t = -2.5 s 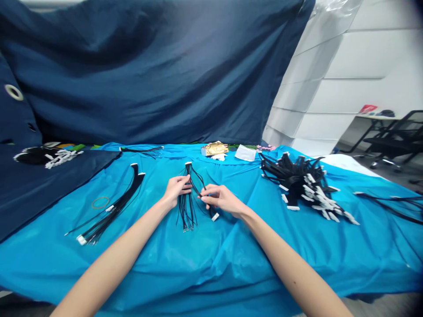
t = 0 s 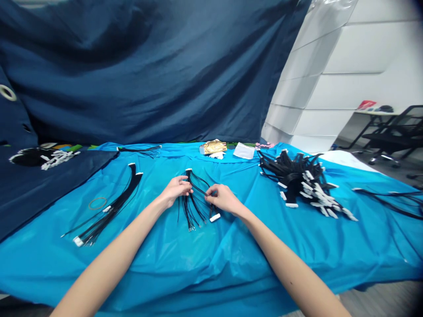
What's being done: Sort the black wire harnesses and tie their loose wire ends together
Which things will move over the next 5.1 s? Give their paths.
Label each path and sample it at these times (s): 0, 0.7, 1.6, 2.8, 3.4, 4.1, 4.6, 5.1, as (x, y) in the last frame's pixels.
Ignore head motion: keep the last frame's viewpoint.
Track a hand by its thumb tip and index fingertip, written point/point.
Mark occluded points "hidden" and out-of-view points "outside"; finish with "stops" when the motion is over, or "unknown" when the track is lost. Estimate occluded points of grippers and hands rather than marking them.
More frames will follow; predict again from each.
black wire harness with white connectors: (194, 195) (195, 195) (193, 191) (194, 192) (196, 190) (187, 198) (186, 201) (186, 195)
left hand: (194, 187)/(191, 178) (202, 186)/(204, 176) (198, 179)/(196, 187) (200, 182)/(193, 177) (204, 187)/(205, 186) (184, 174)/(179, 171) (182, 171)/(179, 174) (181, 171)/(177, 169)
right hand: (207, 198)/(205, 198) (198, 196)/(198, 196) (225, 165)/(212, 176) (211, 179)/(213, 183) (207, 184)/(208, 186) (203, 200)/(211, 203) (194, 216)/(204, 213) (200, 211)/(202, 209)

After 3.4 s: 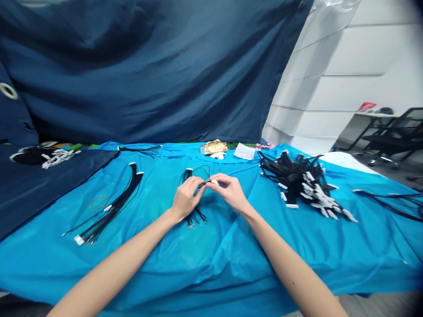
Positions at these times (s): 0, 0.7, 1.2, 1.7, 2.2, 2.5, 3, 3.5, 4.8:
black wire harness with white connectors: (198, 190) (188, 197) (187, 201) (187, 195) (185, 188) (185, 186) (184, 184) (181, 184) (183, 187)
left hand: (206, 187)/(206, 186) (185, 174)/(180, 171) (183, 171)/(180, 174) (183, 171)/(178, 169) (174, 164)/(174, 163) (176, 167)/(173, 161) (177, 169)/(171, 160) (173, 164)/(165, 162) (174, 161)/(178, 163)
right hand: (208, 184)/(209, 186) (204, 200)/(212, 203) (195, 216)/(204, 213) (201, 211)/(202, 208) (201, 211)/(195, 203) (201, 206)/(197, 196) (205, 190)/(201, 191) (204, 186)/(202, 190) (196, 202)/(195, 199)

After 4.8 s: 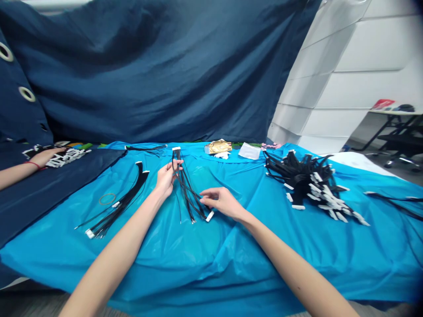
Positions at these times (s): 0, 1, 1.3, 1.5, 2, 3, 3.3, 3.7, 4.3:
black wire harness with white connectors: (187, 186) (191, 186) (190, 186) (189, 189) (190, 197) (185, 195) (184, 195) (185, 196) (187, 191)
left hand: (178, 160)/(182, 162) (181, 162)/(186, 164) (178, 161)/(183, 170) (174, 161)/(177, 172) (179, 168)/(184, 167) (180, 170)/(177, 166) (175, 174)/(170, 166) (175, 172)/(167, 165) (180, 165)/(178, 167)
right hand: (200, 200)/(198, 197) (210, 188)/(206, 189) (211, 186)/(207, 187) (209, 187)/(205, 189) (198, 207)/(186, 197) (196, 217)/(188, 197) (196, 218)/(188, 199) (196, 218)/(188, 200) (196, 212)/(190, 192)

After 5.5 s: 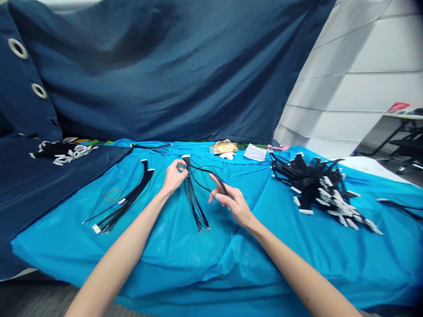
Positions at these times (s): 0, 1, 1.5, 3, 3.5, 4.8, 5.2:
black wire harness with white connectors: (195, 188) (199, 194) (195, 188) (189, 182) (189, 182) (193, 193) (193, 192)
left hand: (187, 171)/(186, 165) (192, 166)/(194, 174) (190, 167)/(189, 166) (179, 160)/(180, 162) (179, 161)/(180, 162) (187, 162)/(190, 165) (186, 158)/(190, 162)
right hand: (216, 195)/(208, 176) (212, 203)/(200, 204) (211, 203)/(202, 203) (214, 190)/(218, 178) (214, 191)/(217, 179) (199, 232)/(181, 228) (198, 229)/(182, 223)

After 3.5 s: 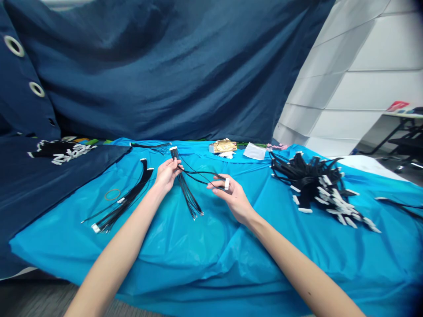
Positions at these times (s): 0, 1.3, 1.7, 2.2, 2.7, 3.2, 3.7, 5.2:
black wire harness with white connectors: (188, 180) (192, 192) (192, 191) (195, 189) (195, 191) (190, 188) (188, 186) (191, 179)
left hand: (178, 160)/(179, 161) (186, 161)/(190, 164) (185, 157)/(190, 161) (181, 156)/(183, 154) (180, 155)/(183, 160) (175, 154)/(177, 159) (174, 157)/(167, 159) (174, 156)/(174, 162)
right hand: (213, 190)/(216, 178) (198, 231)/(180, 227) (197, 228)/(181, 222) (202, 208)/(191, 201) (230, 175)/(220, 177) (230, 174)/(220, 177) (234, 172)/(225, 169) (244, 168)/(241, 162)

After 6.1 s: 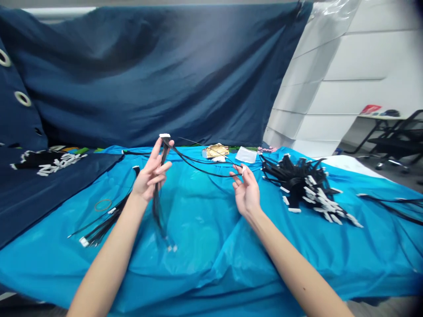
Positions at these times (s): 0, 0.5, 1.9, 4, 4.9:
black wire harness with white connectors: (180, 164) (175, 174) (165, 185) (184, 160) (184, 163)
left hand: (162, 158)/(160, 146) (165, 155)/(167, 153) (153, 156)/(152, 145) (167, 154)/(165, 153) (142, 182)/(138, 182)
right hand: (245, 168)/(242, 165) (229, 174)/(235, 164) (204, 205)/(202, 200) (206, 160)/(207, 156) (212, 188)/(207, 183)

